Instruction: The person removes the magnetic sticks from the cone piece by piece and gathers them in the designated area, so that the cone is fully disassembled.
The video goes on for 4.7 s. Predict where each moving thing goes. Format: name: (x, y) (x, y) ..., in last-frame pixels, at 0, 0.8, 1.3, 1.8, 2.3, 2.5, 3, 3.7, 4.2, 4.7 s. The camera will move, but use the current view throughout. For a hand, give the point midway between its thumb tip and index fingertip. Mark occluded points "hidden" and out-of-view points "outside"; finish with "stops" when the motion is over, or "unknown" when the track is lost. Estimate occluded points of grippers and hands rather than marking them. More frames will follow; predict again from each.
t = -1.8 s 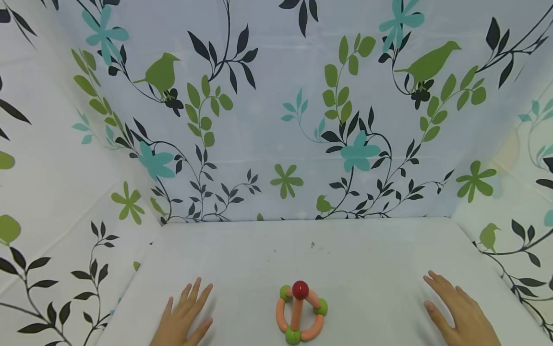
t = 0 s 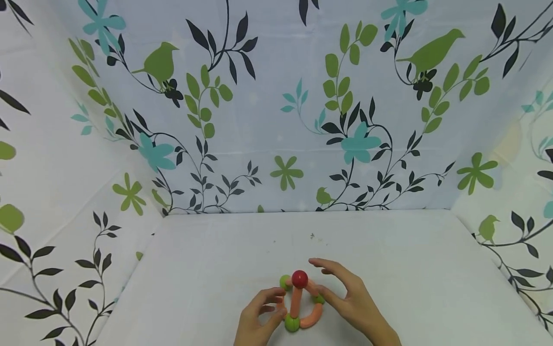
red magnetic ball: (300, 279) (299, 279) (302, 273) (309, 267) (317, 264) (317, 265) (316, 265) (317, 267) (315, 265) hidden
straight orange magnetic stick: (296, 302) (296, 300) (293, 290) (300, 281) (308, 277) stops
orange ring with green balls: (300, 304) (300, 302) (305, 298) (308, 295) (314, 292) stops
left hand: (281, 297) (294, 298) (295, 285) (303, 275) (309, 272) stops
right hand: (308, 273) (290, 280) (294, 274) (304, 269) (311, 265) stops

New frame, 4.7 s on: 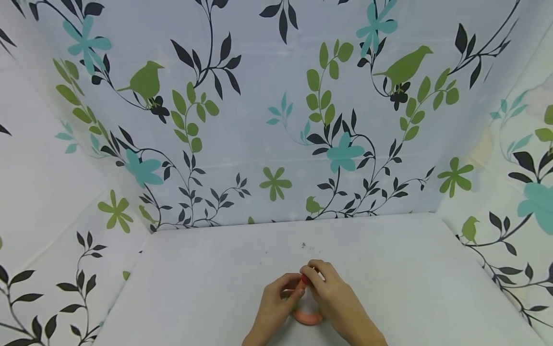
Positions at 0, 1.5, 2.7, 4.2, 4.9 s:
red magnetic ball: hidden (334, 257) (348, 252) stops
straight orange magnetic stick: hidden (320, 293) (320, 293) (308, 294) (303, 293)
straight orange magnetic stick: (299, 287) (300, 289) (298, 289) (291, 283) (287, 281)
left hand: (301, 282) (299, 288) (294, 301) (282, 293) (279, 288)
right hand: (301, 278) (325, 259) (342, 252) (347, 250) (317, 283)

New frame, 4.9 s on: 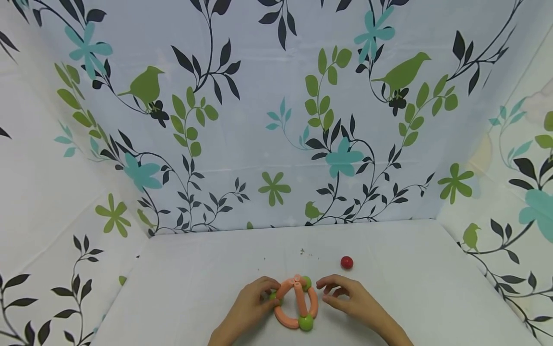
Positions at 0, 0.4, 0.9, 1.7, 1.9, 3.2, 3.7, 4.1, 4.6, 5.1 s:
straight orange magnetic stick: (301, 300) (300, 300) (300, 301) (302, 303) (303, 303) (304, 306) (307, 302) (314, 289) (328, 274) (345, 262)
left hand: (277, 295) (277, 294) (276, 297) (269, 296) (270, 294) (293, 310) (295, 311) (292, 314) (294, 322) (292, 323)
right hand: (315, 290) (302, 303) (294, 307) (296, 311) (296, 310) (296, 310) (296, 304) (306, 298) (320, 283) (338, 272)

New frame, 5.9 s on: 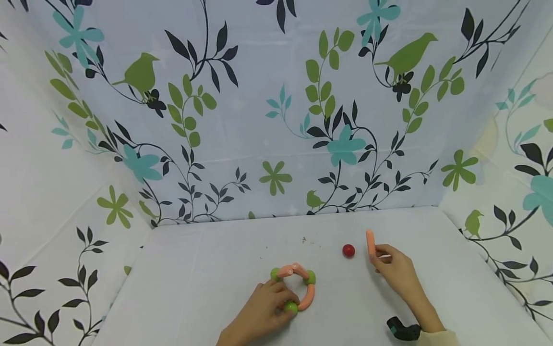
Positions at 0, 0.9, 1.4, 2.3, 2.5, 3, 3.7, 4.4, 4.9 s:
straight orange magnetic stick: (372, 245) (371, 255) stops
left hand: (291, 307) (281, 304) (279, 302) (283, 301) (282, 300) (284, 297) (283, 300) (287, 301) (293, 302)
right hand: (366, 252) (368, 260) (371, 258) (338, 260) (325, 269) (306, 279) (300, 283) stops

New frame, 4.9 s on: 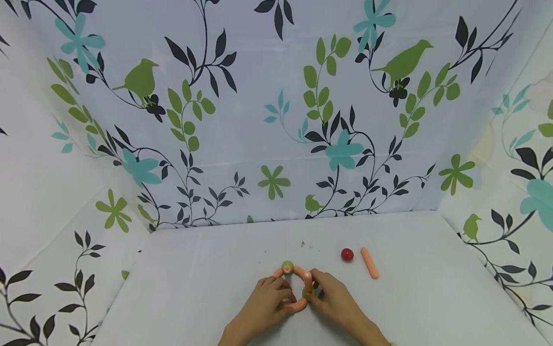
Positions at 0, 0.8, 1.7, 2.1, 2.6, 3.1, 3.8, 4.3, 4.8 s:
straight orange magnetic stick: (308, 281) (310, 281) (329, 256) (354, 246) (381, 244) (384, 251) (381, 261) stops
left hand: (292, 307) (293, 306) (288, 306) (281, 304) (279, 305) (279, 305) (276, 285) (276, 275) (275, 275)
right hand: (302, 290) (303, 290) (322, 267) (347, 255) (375, 250) (380, 257) (381, 264) (379, 258) (336, 257)

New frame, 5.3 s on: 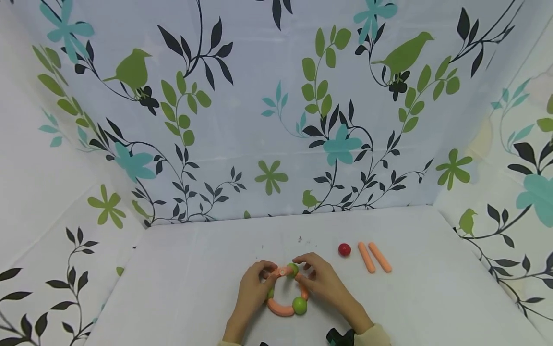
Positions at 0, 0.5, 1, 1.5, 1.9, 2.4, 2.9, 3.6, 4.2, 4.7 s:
straight orange magnetic stick: (284, 271) (286, 277) (287, 278) (289, 277) (291, 280) (294, 274) (318, 252) (369, 231) (392, 242) (388, 249)
right hand: (290, 269) (285, 274) (283, 277) (283, 276) (285, 277) (288, 274) (313, 260) (368, 240) (393, 252) (392, 257)

